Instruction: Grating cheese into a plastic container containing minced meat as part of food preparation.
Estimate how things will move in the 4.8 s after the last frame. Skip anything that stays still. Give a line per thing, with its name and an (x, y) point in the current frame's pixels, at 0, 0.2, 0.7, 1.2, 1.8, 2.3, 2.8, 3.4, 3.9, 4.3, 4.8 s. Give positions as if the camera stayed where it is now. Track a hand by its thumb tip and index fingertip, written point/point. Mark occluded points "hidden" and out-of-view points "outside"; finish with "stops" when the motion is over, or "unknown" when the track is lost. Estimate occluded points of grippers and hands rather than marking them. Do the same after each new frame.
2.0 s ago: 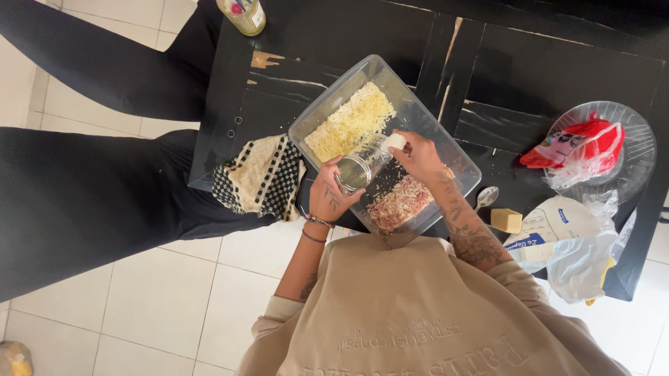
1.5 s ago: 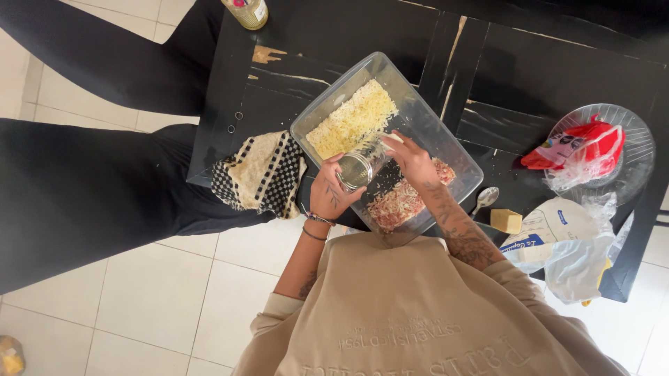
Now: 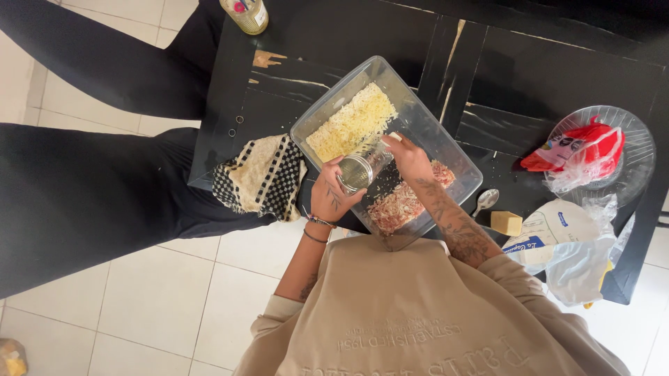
piece of white cheese: (392, 139) (399, 133) (392, 142) (391, 146) (402, 138) (386, 143) (400, 134) (397, 144) (397, 140) (408, 137) (401, 155)
right hand: (391, 148)/(385, 136) (397, 143)/(392, 132) (391, 152)/(390, 133) (389, 152)/(388, 137) (416, 141)/(409, 131) (392, 158)/(380, 140) (404, 143)/(393, 124) (396, 148)/(404, 133) (389, 144)/(402, 127) (395, 142)/(413, 127) (397, 155)/(403, 148)

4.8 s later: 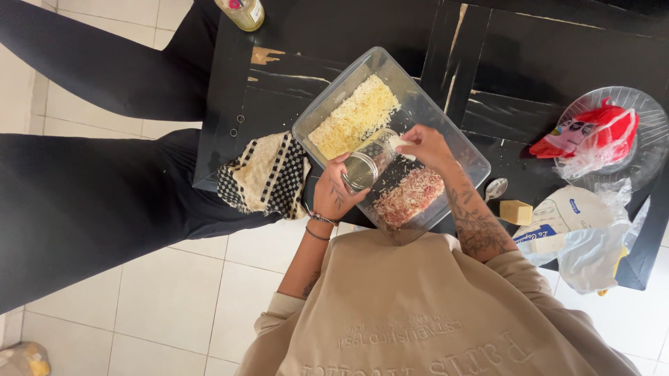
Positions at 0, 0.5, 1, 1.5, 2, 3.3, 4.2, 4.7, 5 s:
piece of white cheese: (402, 147) (400, 144) (394, 144) hidden hidden (408, 164) hidden hidden hidden
right hand: (398, 148)/(404, 141) (395, 151)/(396, 135) (392, 148)/(392, 131) (384, 141)/(382, 133) (392, 132)/(391, 128) (398, 131)/(396, 126) (385, 142)/(386, 134) (387, 131)/(389, 126) (387, 141)/(387, 136)

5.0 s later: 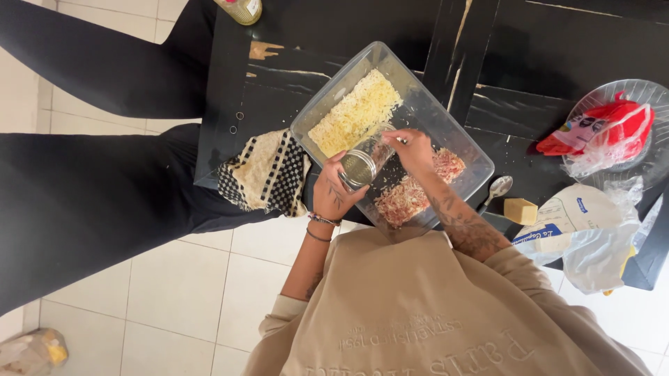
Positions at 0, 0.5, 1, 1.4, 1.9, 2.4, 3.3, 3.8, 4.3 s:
right hand: (387, 138)/(387, 132) (383, 134)/(381, 128) (391, 126)/(393, 124) (385, 136)/(382, 131) (382, 141)/(382, 136) (391, 140)/(390, 136) (397, 148)/(395, 140) (399, 160)/(388, 136) (403, 158)/(395, 135)

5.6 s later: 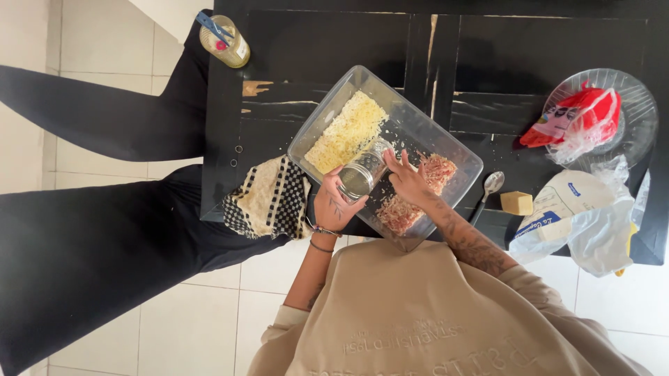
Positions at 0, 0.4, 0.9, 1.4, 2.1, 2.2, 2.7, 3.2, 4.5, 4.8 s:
left hand: (367, 198)/(340, 177) (365, 199)/(338, 171) (363, 198)/(335, 170) (362, 199)/(333, 175) (358, 200)/(329, 183) (358, 200)/(328, 184) (358, 201)/(328, 183) (360, 200)/(330, 182) (360, 200)/(331, 183) (360, 201)/(333, 186)
right hand: (392, 175)/(386, 152) (398, 161)/(384, 150) (385, 163)/(387, 148) (388, 169)/(385, 153) (396, 167)/(382, 153) (398, 164)/(387, 148) (391, 172)/(374, 152) (391, 173)/(374, 151) (398, 169)/(382, 146) (390, 160)/(376, 144)

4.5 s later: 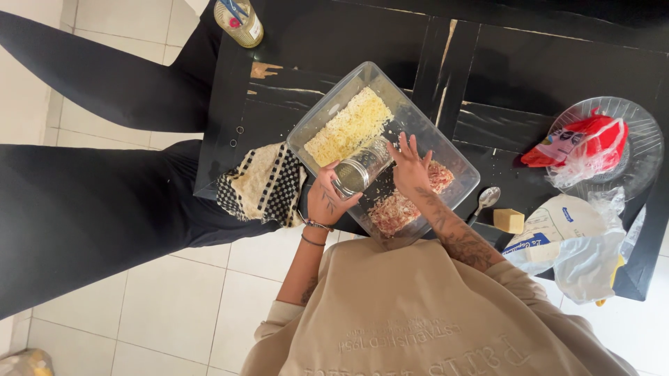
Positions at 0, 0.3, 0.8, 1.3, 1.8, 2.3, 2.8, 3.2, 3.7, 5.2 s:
piece of white cheese: (408, 169) (408, 169) (408, 169) (408, 169) (408, 169) (406, 156) (383, 147) (383, 144) (391, 138) (377, 146)
right hand: (401, 169)/(388, 144) (394, 159)/(382, 141) (398, 164)/(390, 134) (406, 162)/(401, 140) (412, 147)/(407, 138) (400, 158)/(405, 146) (378, 153)/(384, 139) (382, 148)/(385, 136) (388, 143)/(393, 132) (381, 149)/(373, 132)

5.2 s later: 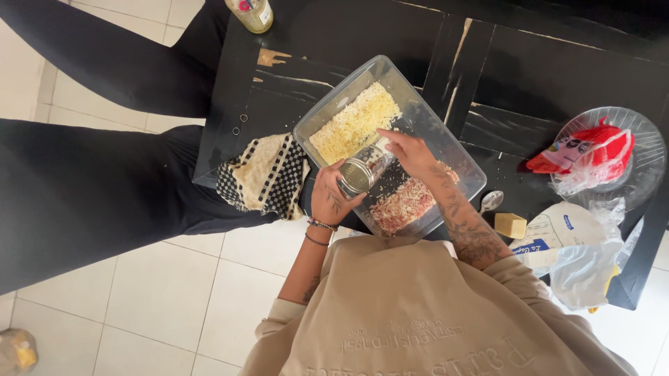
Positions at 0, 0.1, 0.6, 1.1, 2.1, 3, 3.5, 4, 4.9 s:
piece of white cheese: (384, 143) (383, 144) (381, 142) (390, 135) (393, 145) (398, 140) hidden hidden hidden
right hand: (386, 146)/(379, 129) (384, 149)/(378, 132) (385, 148)/(377, 135) (391, 139)/(387, 126) (397, 152)/(400, 134) (402, 152)/(393, 138) (407, 157)/(396, 137) (401, 167)/(394, 138) (391, 157)/(386, 141)

